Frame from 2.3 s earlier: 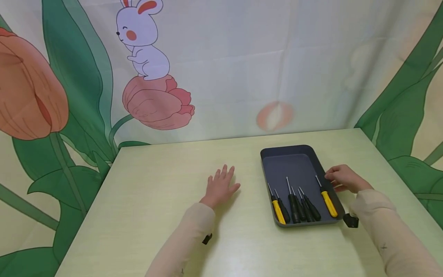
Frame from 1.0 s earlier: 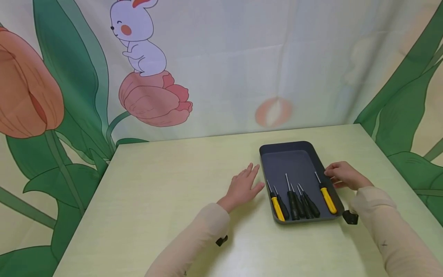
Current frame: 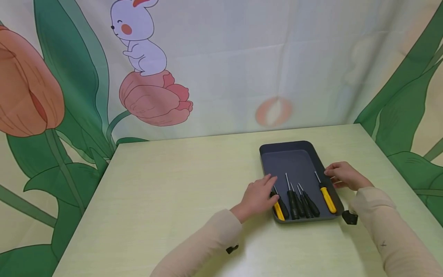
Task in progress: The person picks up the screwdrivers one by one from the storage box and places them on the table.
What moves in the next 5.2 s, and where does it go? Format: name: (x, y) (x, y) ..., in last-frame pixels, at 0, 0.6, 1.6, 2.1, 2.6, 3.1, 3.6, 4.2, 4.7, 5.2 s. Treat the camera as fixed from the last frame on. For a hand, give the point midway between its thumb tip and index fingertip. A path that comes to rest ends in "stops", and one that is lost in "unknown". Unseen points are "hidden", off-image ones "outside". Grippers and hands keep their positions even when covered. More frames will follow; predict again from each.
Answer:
yellow-handled screwdriver: (277, 206) (277, 206) (281, 216) (282, 217) (283, 216) (277, 190) (277, 190) (282, 185) (283, 182) (281, 187)
left hand: (266, 180) (268, 186) (268, 193) (269, 195) (271, 195) (273, 195) (274, 192) (275, 188) (275, 185) (273, 183)

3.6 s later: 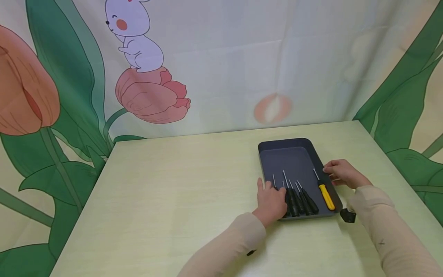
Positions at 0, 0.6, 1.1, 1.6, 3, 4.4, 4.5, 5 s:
yellow-handled screwdriver: (276, 188) (281, 183) (282, 180) (280, 185) (271, 183) (235, 178) (231, 178) (214, 181)
left hand: (273, 190) (274, 185) (273, 183) (271, 181) (260, 179) (228, 173) (225, 174) (210, 177)

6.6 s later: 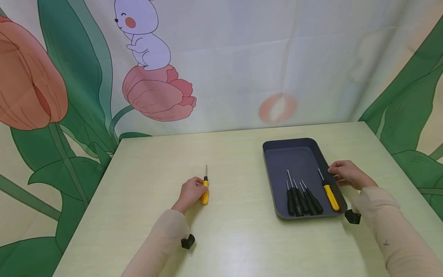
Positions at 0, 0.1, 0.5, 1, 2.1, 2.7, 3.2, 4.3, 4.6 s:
left hand: (202, 181) (202, 181) (202, 182) (202, 182) (201, 173) (212, 169) (221, 170) (238, 173) (243, 174)

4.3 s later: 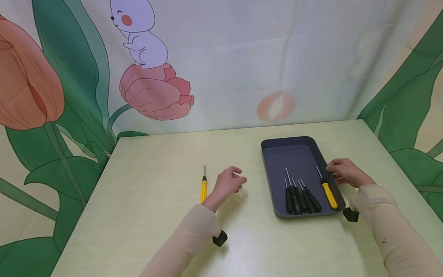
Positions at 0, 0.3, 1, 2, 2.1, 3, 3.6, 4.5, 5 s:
black-handled screwdriver: (288, 197) (288, 197) (288, 197) (288, 197) (288, 197) (288, 197) (288, 197) (290, 205) (292, 206)
left hand: (237, 172) (241, 173) (253, 175) (269, 179) (270, 179) (278, 181) (277, 189) stops

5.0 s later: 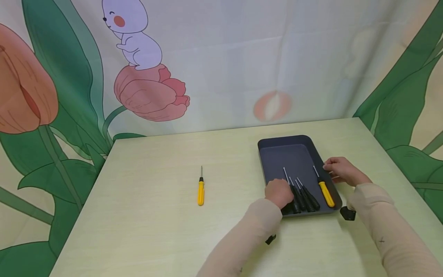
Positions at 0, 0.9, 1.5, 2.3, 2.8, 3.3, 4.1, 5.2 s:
black-handled screwdriver: (289, 205) (289, 188) (287, 185) (285, 184) (280, 182) (271, 177) (251, 175) (231, 182)
left hand: (274, 188) (275, 188) (274, 185) (273, 179) (270, 177) (261, 171) (243, 170) (226, 176)

